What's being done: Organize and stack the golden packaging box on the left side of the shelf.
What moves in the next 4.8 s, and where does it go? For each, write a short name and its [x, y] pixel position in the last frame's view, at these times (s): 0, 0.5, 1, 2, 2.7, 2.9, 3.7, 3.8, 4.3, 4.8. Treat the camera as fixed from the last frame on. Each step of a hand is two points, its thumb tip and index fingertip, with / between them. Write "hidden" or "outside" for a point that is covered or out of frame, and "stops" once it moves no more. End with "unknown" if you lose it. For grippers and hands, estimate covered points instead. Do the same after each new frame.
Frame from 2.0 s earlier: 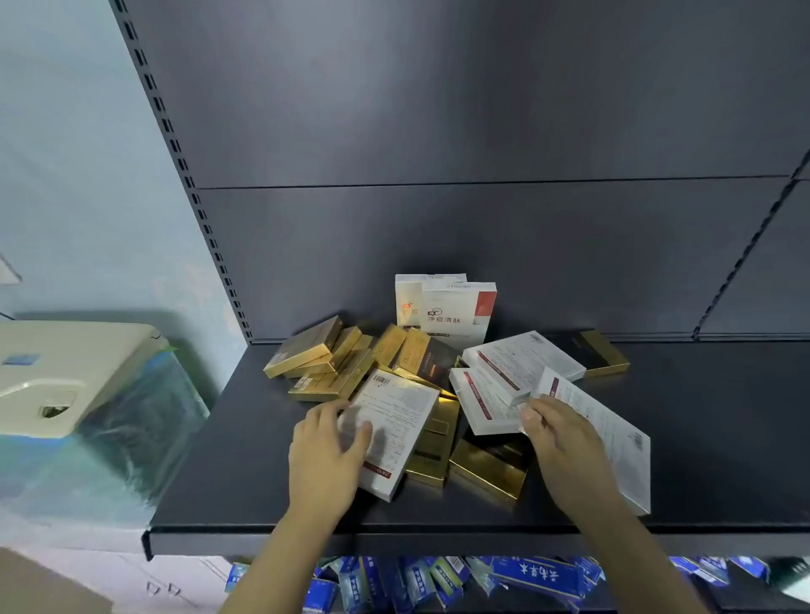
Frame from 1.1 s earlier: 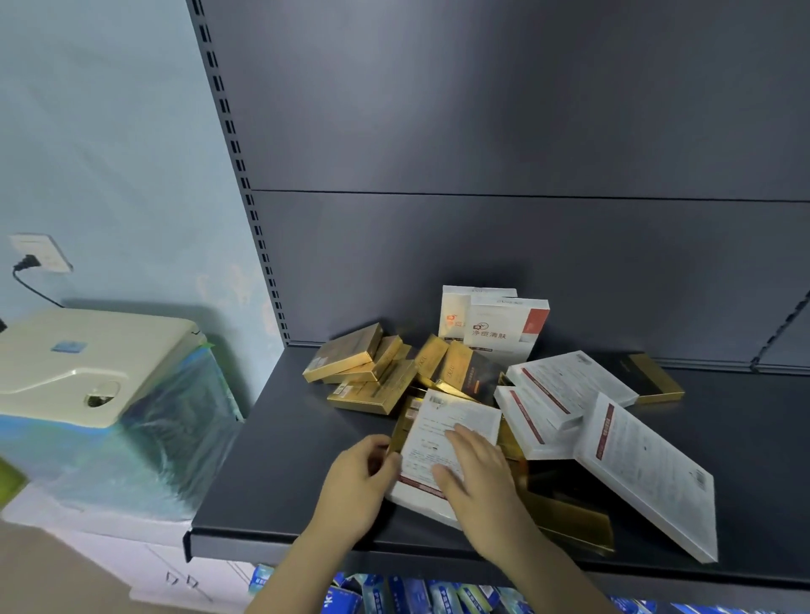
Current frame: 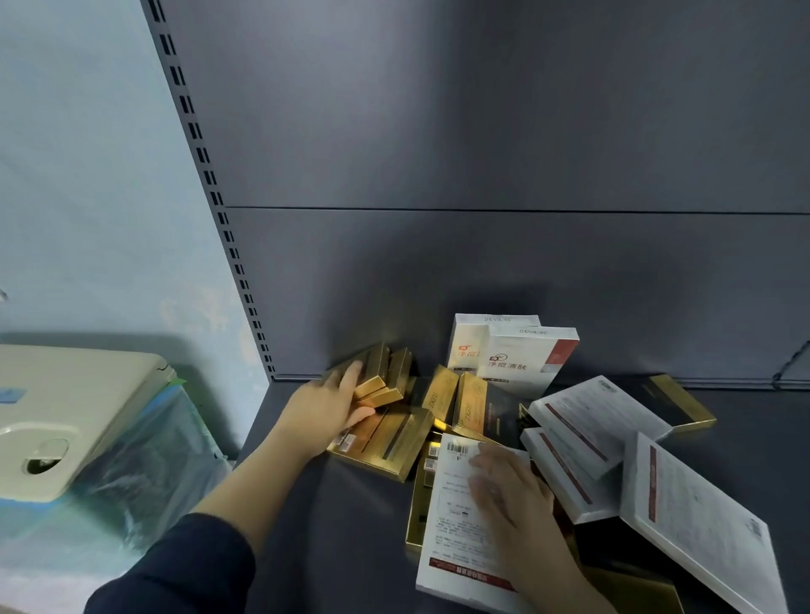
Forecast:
pair of gold and black 377 boxes: [364, 376] [329, 350] [376, 397] [295, 368] [315, 388] [320, 377] [329, 340] stops
pair of gold and black 377 boxes: [383, 438] [383, 438] [383, 438] [342, 437] [326, 401] [318, 418] [313, 476] [308, 430] [318, 392] [254, 369]
gold and black 377 box: [485, 408] [485, 408] [485, 408] [485, 408] [485, 408] [485, 408] [485, 408] [485, 408] [470, 401] [433, 358]
left hand: [374, 401]/[358, 357] [325, 363]/[292, 322] [349, 386]/[351, 359] [288, 366]/[285, 330] [304, 396]/[300, 359] [308, 384]/[306, 345] [322, 472]/[323, 455] [309, 444]/[310, 421] [311, 412]/[302, 391] [409, 442]/[398, 385]
right hand: [469, 481]/[463, 469] [449, 462]/[449, 455] [382, 413]/[392, 385] [339, 398]/[368, 365] [384, 384]/[371, 394] [376, 399]/[376, 407] [376, 410]/[385, 391] [408, 400]/[415, 385] [441, 434]/[439, 388] [395, 378]/[446, 313]

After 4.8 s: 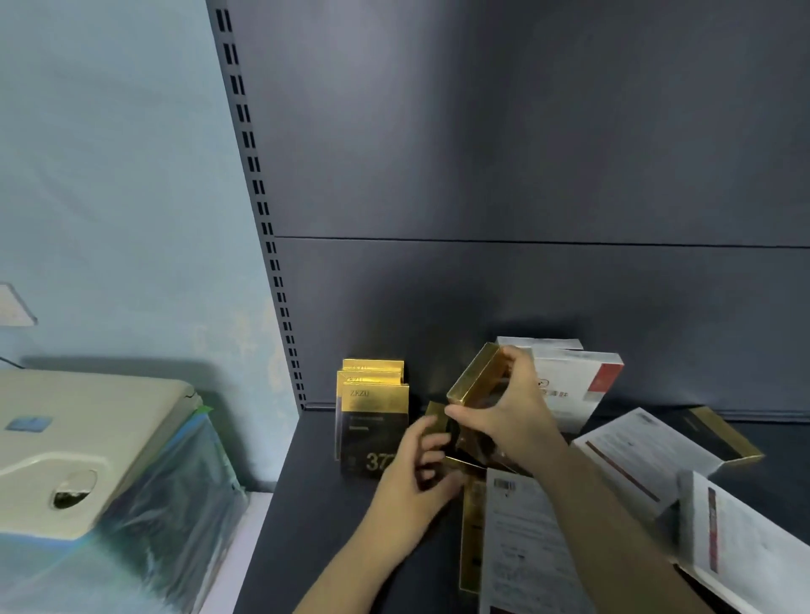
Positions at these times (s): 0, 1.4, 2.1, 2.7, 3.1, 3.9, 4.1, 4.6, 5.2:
gold and black 377 box: [478, 390] [371, 443] [352, 436] [362, 416] [368, 403] hidden hidden hidden hidden
gold and black 377 box: hidden [467, 419] [417, 449] [365, 455] [368, 460] [332, 478] [320, 479] [320, 468] [320, 468]
gold and black 377 box: [472, 534] [472, 534] [472, 534] [472, 534] [472, 534] [472, 534] [472, 534] [472, 534] [488, 546]
white box with red label: [538, 344] [538, 344] [538, 344] [538, 344] [538, 344] [538, 344] [538, 344] [538, 344] [560, 437]
white box with red label: [576, 387] [576, 387] [576, 387] [576, 387] [576, 387] [576, 387] [576, 387] [576, 387] [646, 442]
left hand: [462, 479]/[448, 419] [372, 462]/[321, 422] [407, 460]/[404, 427] [352, 460]/[356, 435] [367, 457]/[350, 422] [325, 415]/[337, 461] [322, 418]/[322, 470] [436, 399]/[424, 378] [500, 475]/[466, 450]
right hand: [446, 411]/[493, 344] [449, 454]/[478, 377] [433, 449]/[430, 436] [441, 444]/[443, 425] [357, 470]/[385, 416] [342, 416]/[363, 452] [343, 419]/[357, 477] [457, 426]/[470, 406] [585, 477]/[568, 427]

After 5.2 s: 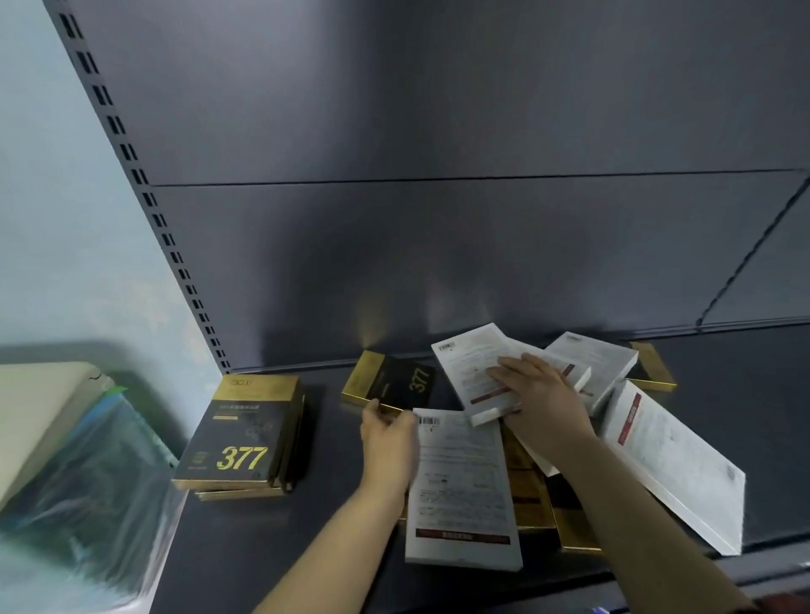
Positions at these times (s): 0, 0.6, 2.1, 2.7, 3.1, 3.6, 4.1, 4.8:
gold and black 377 box: [390, 381] [390, 381] [390, 381] [390, 381] [379, 380] [384, 373] [366, 419] [367, 453]
gold and black 377 box: [400, 486] [427, 483] [393, 510] [366, 466] [356, 467] [361, 460] [377, 495] [377, 495]
white box with red label: [461, 487] [479, 495] [572, 349] stops
white box with red label: [554, 365] [566, 387] stops
left hand: [421, 411]/[392, 393] [413, 462]/[409, 423] [386, 457]/[382, 425] [360, 490]/[355, 439] [363, 501]/[350, 442] [371, 495]/[358, 447] [353, 442]/[338, 406] [467, 526]/[488, 482]
right hand: [502, 403]/[487, 360] [473, 592]/[448, 454] [458, 433]/[452, 418] [382, 441]/[385, 404] [388, 407]/[401, 363] [387, 372]/[404, 345] [394, 396]/[382, 402] [483, 445]/[473, 433]

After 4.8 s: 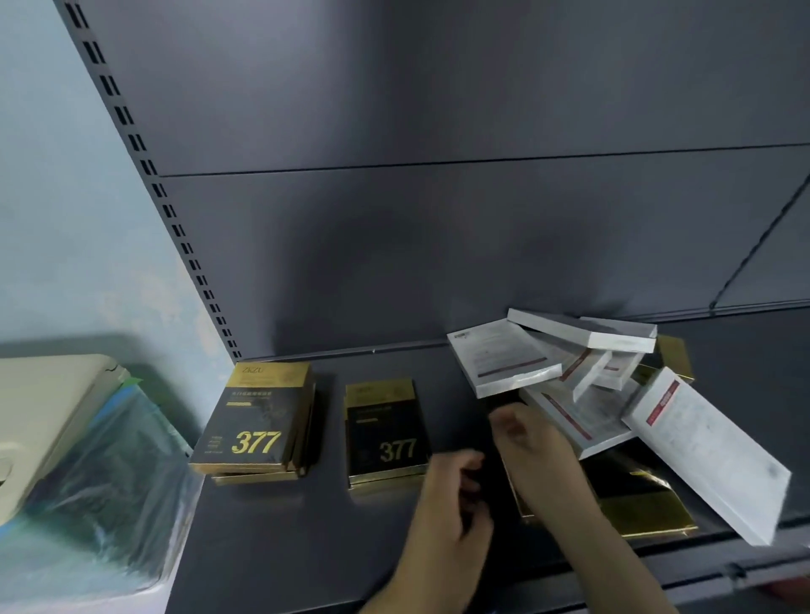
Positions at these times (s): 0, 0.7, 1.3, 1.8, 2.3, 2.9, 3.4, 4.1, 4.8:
gold and black 377 box: [521, 500] [589, 505] [556, 550] [446, 455] [395, 405] [382, 405] [409, 423] stops
gold and black 377 box: [639, 496] [639, 496] [639, 496] [639, 496] [639, 496] [639, 496] [639, 496] [612, 493] [585, 498]
white box with red label: [706, 452] [706, 452] [706, 452] [706, 452] [706, 452] [706, 452] [706, 452] [706, 452] [764, 517]
left hand: [480, 506]/[500, 462] outside/[584, 578] [530, 575]/[543, 542] [422, 378]/[427, 386] [364, 400]/[365, 374] [359, 440]/[348, 399] [456, 414]/[460, 388] [623, 470]/[615, 465] [595, 504]/[583, 475]
right hand: [494, 427]/[484, 416] [589, 466]/[578, 472] [528, 450]/[511, 455] [479, 431]/[458, 428] [428, 392]/[407, 397] [405, 440]/[389, 400] [467, 396]/[448, 386] [692, 476]/[679, 487] [685, 498]/[678, 443]

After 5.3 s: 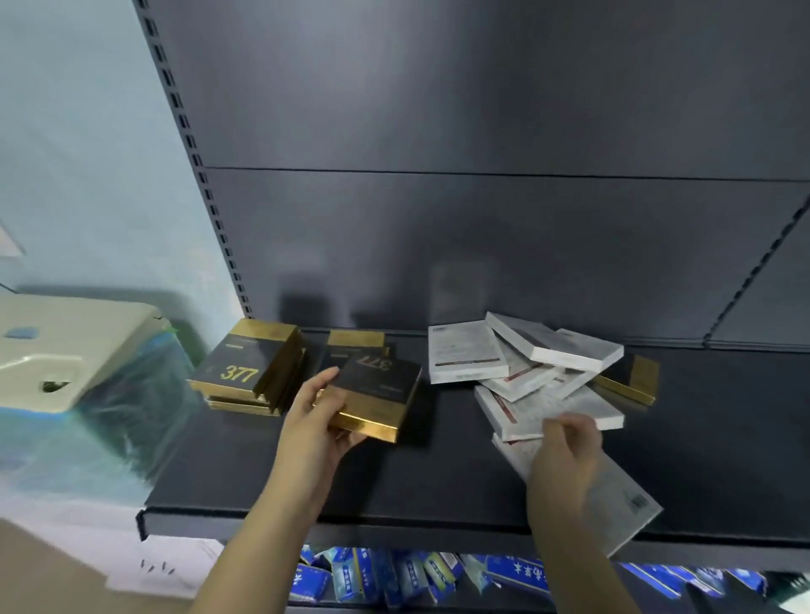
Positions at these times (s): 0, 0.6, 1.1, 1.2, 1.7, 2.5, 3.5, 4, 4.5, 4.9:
gold and black 377 box: [372, 395] [348, 357] [353, 345] [362, 357] [359, 367] [351, 366] stops
gold and black 377 box: [630, 377] [630, 377] [630, 377] [630, 377] [630, 377] [630, 377] [619, 252] [399, 297] [368, 329] [354, 335]
white box with red label: [586, 487] [574, 472] stops
left hand: [344, 392]/[348, 369] [329, 360]/[339, 346] [344, 335]/[305, 312] [314, 326]/[302, 316] [326, 361]/[322, 355] [419, 344]/[440, 341] [508, 335]/[521, 329] [386, 296]/[384, 272] [317, 319]/[318, 311] [338, 347]/[322, 339]
right hand: [549, 422]/[547, 418] [368, 365]/[376, 352] [398, 342]/[402, 333] [407, 337]/[412, 333] [433, 336]/[416, 344] [487, 309]/[475, 298] [604, 283]/[652, 245] [409, 327]/[421, 302] [402, 304]/[399, 305] [375, 339]/[385, 309]

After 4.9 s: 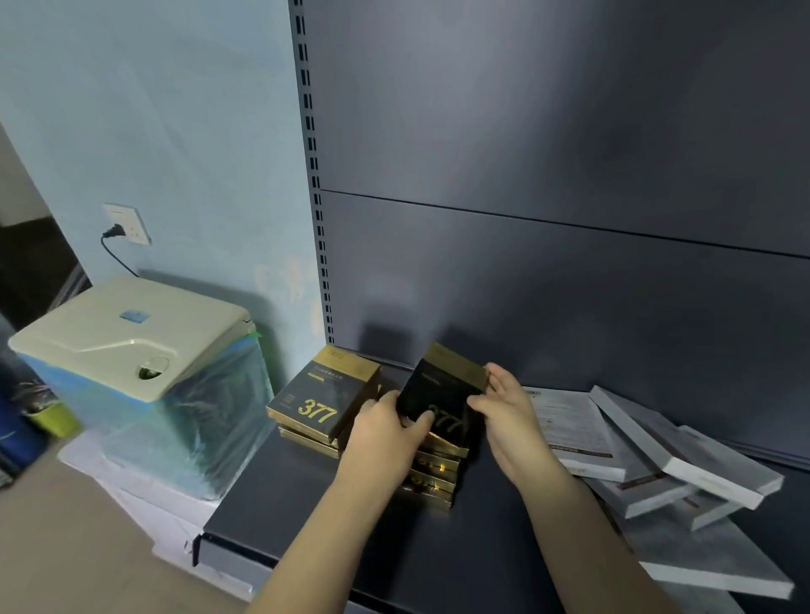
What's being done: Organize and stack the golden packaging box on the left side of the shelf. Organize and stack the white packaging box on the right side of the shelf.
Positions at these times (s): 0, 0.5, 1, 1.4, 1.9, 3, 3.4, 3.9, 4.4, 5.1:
gold and black 377 box: [324, 391] [327, 393] [359, 406] stops
gold and black 377 box: [443, 392] [430, 395] [433, 426] [427, 426] [398, 431] stops
white box with red label: [676, 446] [676, 446] [676, 446] [676, 446] [676, 446] [768, 444] [737, 440] [618, 441] [587, 448] [684, 533]
white box with red label: [570, 432] [570, 432] [570, 432] [570, 432] [555, 425] [552, 488] [581, 500] [593, 536] [575, 552] [539, 541]
left hand: [426, 405]/[407, 389] [299, 371]/[308, 374] [335, 395]/[353, 407] [333, 403]/[344, 387] [542, 471]/[562, 450] [586, 402]/[572, 406] [559, 417]/[567, 402] [545, 387]/[576, 414] [577, 409]/[555, 381] [586, 414]/[602, 456]
right hand: [466, 401]/[480, 366] [444, 392]/[444, 377] [451, 413]/[439, 397] [449, 458]/[456, 436] [581, 445]/[584, 419] outside outside [670, 506]/[681, 491] [638, 484]/[628, 463] [653, 452]/[632, 402]

